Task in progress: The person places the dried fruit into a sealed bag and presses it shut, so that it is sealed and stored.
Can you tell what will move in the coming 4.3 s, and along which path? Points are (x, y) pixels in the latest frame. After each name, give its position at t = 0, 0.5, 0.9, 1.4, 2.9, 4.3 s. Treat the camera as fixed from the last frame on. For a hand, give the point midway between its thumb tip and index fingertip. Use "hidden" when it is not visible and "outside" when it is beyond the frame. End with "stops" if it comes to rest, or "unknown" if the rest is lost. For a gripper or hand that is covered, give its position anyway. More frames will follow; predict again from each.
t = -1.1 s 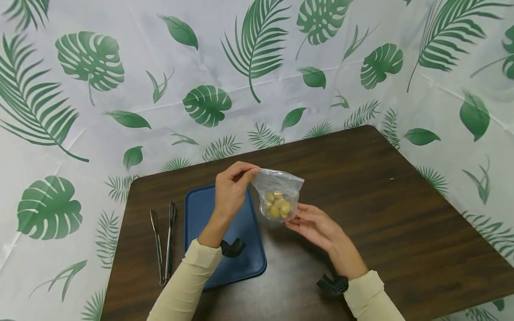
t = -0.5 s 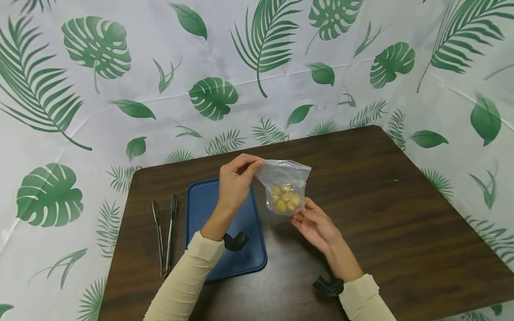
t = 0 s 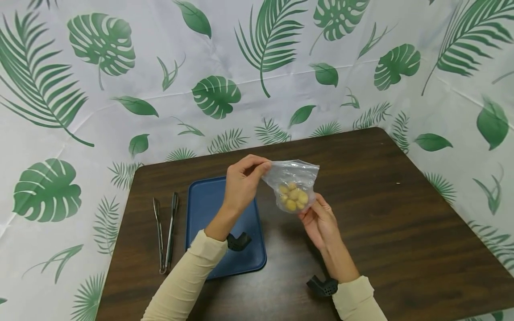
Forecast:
clear zip bag of yellow dried fruit: (292, 186) (288, 182) (289, 189) (288, 188) (290, 224) (288, 229)
left hand: (273, 163) (274, 154) (284, 165) (264, 167) (280, 211) (288, 212)
right hand: (311, 196) (308, 209) (307, 195) (309, 175) (311, 209) (290, 212)

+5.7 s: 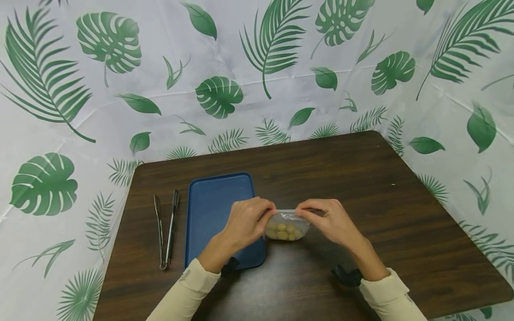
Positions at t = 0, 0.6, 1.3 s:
left hand: (279, 212) (271, 213) (268, 214)
right hand: (299, 213) (305, 214) (310, 217)

